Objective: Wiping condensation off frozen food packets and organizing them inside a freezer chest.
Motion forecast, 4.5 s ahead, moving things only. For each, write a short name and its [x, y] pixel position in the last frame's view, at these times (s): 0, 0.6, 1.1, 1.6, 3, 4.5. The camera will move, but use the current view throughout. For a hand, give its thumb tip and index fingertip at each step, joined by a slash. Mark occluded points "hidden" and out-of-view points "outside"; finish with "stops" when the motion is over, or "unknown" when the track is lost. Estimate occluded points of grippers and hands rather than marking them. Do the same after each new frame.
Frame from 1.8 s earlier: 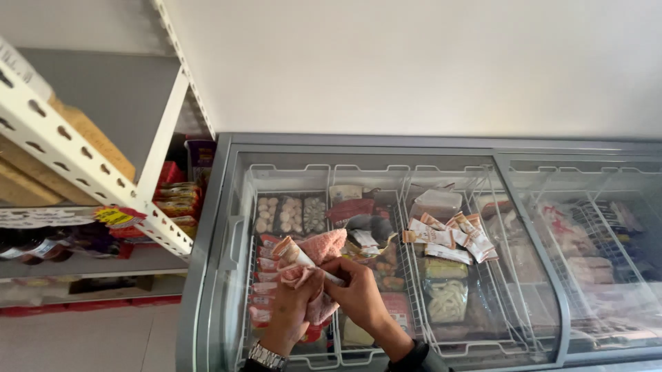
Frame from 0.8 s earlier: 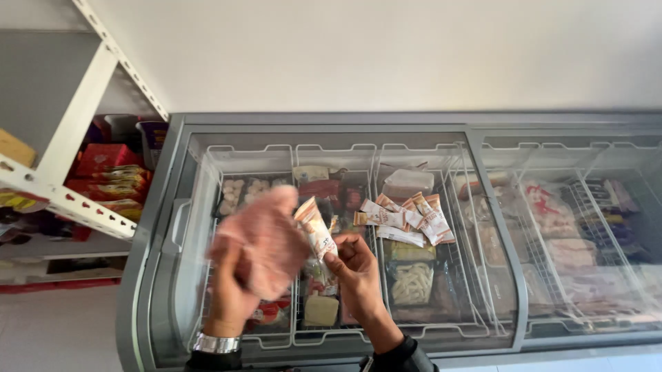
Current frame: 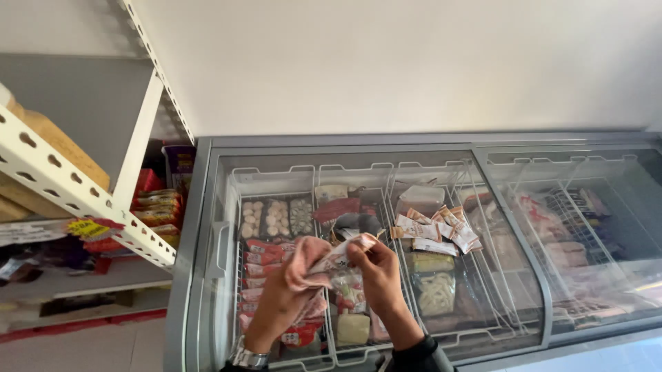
pink cloth: [307, 265] [279, 234] [273, 249] [248, 259] [248, 259] [401, 284]
white and orange stick packet: [343, 254] [295, 259] [339, 254] [349, 227] hidden hidden
white and orange stick packet: [416, 232] [416, 232] [416, 232] [416, 232] [415, 261] [447, 275]
left hand: [319, 279]/[315, 265] [283, 248]/[272, 222] [307, 280]/[294, 250] [345, 232]/[343, 225] [419, 263]/[407, 252] [408, 282]/[410, 286]
right hand: [353, 250]/[350, 245] [305, 276]/[306, 271] [342, 276]/[342, 265] [359, 238]/[360, 225] [404, 277]/[404, 261] [444, 281]/[432, 290]

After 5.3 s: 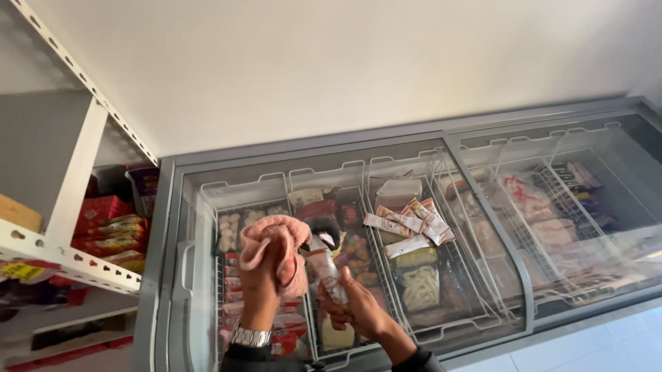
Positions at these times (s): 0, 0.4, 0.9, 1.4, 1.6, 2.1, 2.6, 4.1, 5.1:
pink cloth: [277, 248] [291, 254] [328, 232] [386, 251] [355, 260] [278, 271] [236, 299] [249, 303] [249, 303]
white and orange stick packet: [328, 275] [354, 258] [382, 239] [412, 226] [387, 233] [315, 238] [334, 222] hidden hidden
white and orange stick packet: [407, 246] [407, 246] [407, 246] [407, 246] [407, 246] [407, 246] [407, 246] [391, 239] [349, 212]
left hand: [277, 244]/[281, 241] [301, 259]/[294, 240] [330, 229]/[329, 231] [390, 256]/[384, 233] [356, 257]/[356, 244] [286, 276]/[286, 273] [253, 279]/[246, 256] [384, 264]/[382, 246] [352, 239]/[342, 219]
right hand: [347, 269]/[324, 291] [308, 280]/[314, 259] [382, 250]/[376, 240] [400, 238]/[402, 216] [378, 241]/[380, 227] [306, 251]/[309, 236] [344, 209]/[330, 210] [403, 254]/[407, 242] [348, 226]/[340, 224]

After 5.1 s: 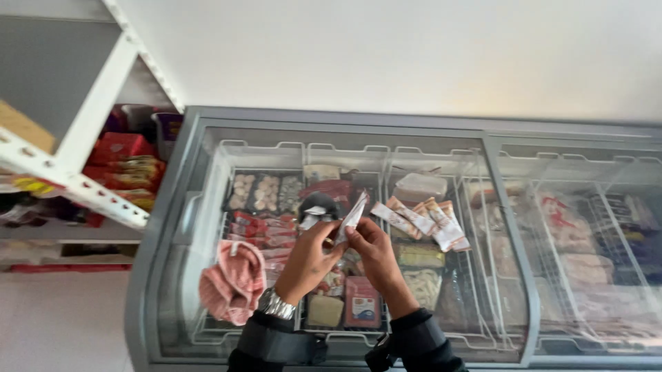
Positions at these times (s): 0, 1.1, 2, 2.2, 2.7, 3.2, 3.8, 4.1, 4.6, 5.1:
pink cloth: [233, 281] [236, 224] [223, 229] [198, 212] [257, 242] [213, 208] [222, 246] [227, 256] [180, 249] [170, 254]
white and orange stick packet: [353, 217] hidden hidden [258, 238] [265, 214] [263, 255] [294, 215] [287, 242] [276, 237] [266, 250]
left hand: [347, 246]/[345, 222] [243, 223]/[255, 208] [243, 224]/[249, 211] [215, 202]/[227, 193] [269, 244]/[282, 232] [238, 198]/[242, 191] [259, 259]/[265, 231] [248, 261]/[257, 250] [229, 260]/[230, 224] [231, 267]/[243, 239]
right hand: [352, 230]/[345, 225] [257, 249]/[261, 229] [261, 266]/[261, 246] [272, 252]/[276, 236] [292, 240]/[285, 229] [277, 254]/[273, 246] [288, 241]/[293, 239] [286, 241]/[290, 227] [285, 238]/[293, 230] [257, 258]/[273, 238]

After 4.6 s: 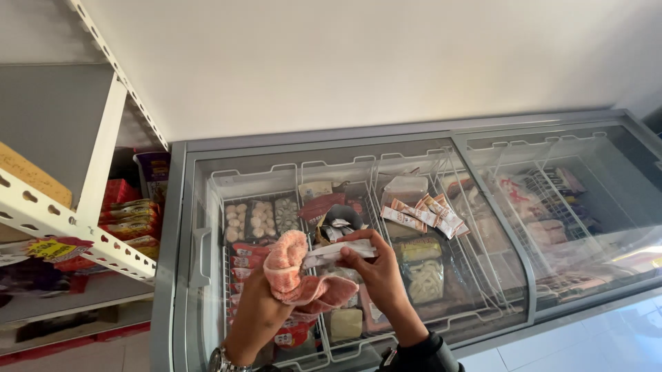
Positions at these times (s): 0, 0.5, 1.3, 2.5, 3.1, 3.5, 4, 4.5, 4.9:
pink cloth: [298, 277] [310, 280] [317, 289] [295, 273] [284, 254] [276, 262] stops
white and orange stick packet: [339, 251] [342, 264] [345, 275] [319, 284] [324, 276] [317, 275] [317, 227] [308, 240] hidden
left hand: [309, 284]/[295, 251] [320, 288]/[318, 260] [324, 299]/[327, 271] [308, 273]/[299, 271] [295, 281]/[277, 242] [302, 256]/[304, 249] [306, 228]/[306, 216] [311, 247]/[306, 232] [372, 267]/[374, 260]
right hand: [344, 250]/[345, 242] [327, 276]/[334, 253] [347, 281]/[355, 259] [323, 304]/[317, 300] [316, 294]/[326, 291] [319, 291]/[324, 289] [355, 264]/[353, 265] [332, 270]/[330, 253] [381, 285]/[380, 277]

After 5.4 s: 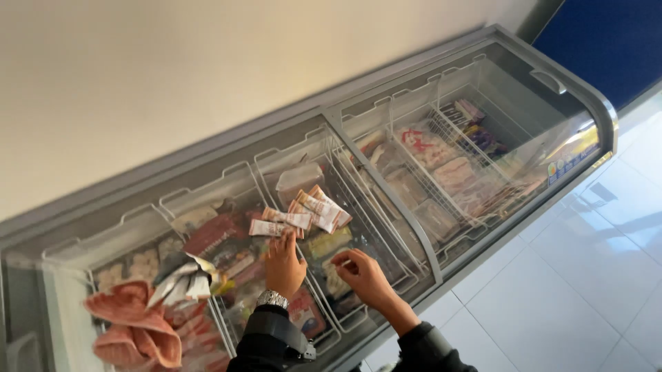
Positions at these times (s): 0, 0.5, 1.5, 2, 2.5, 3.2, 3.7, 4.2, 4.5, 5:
pink cloth: [134, 325] [134, 325] [134, 325] [163, 313] [235, 294] [112, 289] [100, 308] [201, 265] [221, 263] [97, 307]
white and orange stick packet: [275, 228] [279, 224] [277, 248] [271, 270] [248, 263] [149, 318] [110, 270] [183, 219] [217, 209] [190, 191]
left hand: [302, 259]/[295, 234] [302, 276]/[295, 254] [157, 335]/[135, 320] [188, 329]/[155, 313] [227, 303]/[228, 287] [101, 284]/[102, 272] [104, 306]/[110, 292] [205, 270]/[202, 261] [221, 259]/[207, 240] [130, 303]/[72, 301]
right hand: [339, 269]/[336, 262] [308, 241]/[302, 222] [299, 260]/[305, 249] [294, 284]/[299, 269] [285, 265]/[276, 252] [170, 318]/[171, 302] [166, 298]/[171, 283] [208, 239]/[206, 244] [233, 212]/[225, 216] [213, 191]/[209, 194]

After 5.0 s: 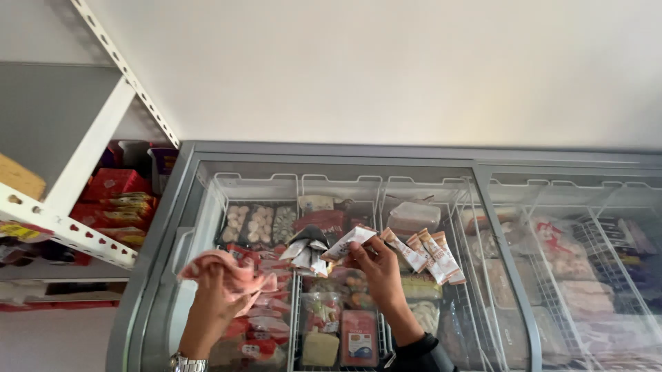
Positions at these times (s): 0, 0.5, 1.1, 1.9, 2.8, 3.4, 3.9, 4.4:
pink cloth: [228, 271] [225, 270] [225, 270] [225, 270] [229, 264] [215, 265] [224, 264] [193, 244]
white and orange stick packet: [348, 244] [316, 242] hidden hidden hidden hidden hidden hidden
white and orange stick packet: [402, 250] [402, 250] [402, 250] [395, 265] [330, 316] [252, 269] [217, 288] [206, 281]
left hand: [250, 290]/[222, 261] [306, 250]/[312, 232] [302, 253]/[312, 234] [341, 344]/[345, 320] [251, 290]/[249, 273] [199, 271]/[214, 269] [207, 256]/[215, 254] [171, 234]/[174, 231]
right hand: [356, 245]/[351, 244] [319, 250]/[321, 237] [336, 258]/[338, 247] [384, 296]/[390, 289] [349, 329]/[348, 319] [261, 297]/[259, 284] [216, 296]/[219, 277] [219, 292]/[219, 284]

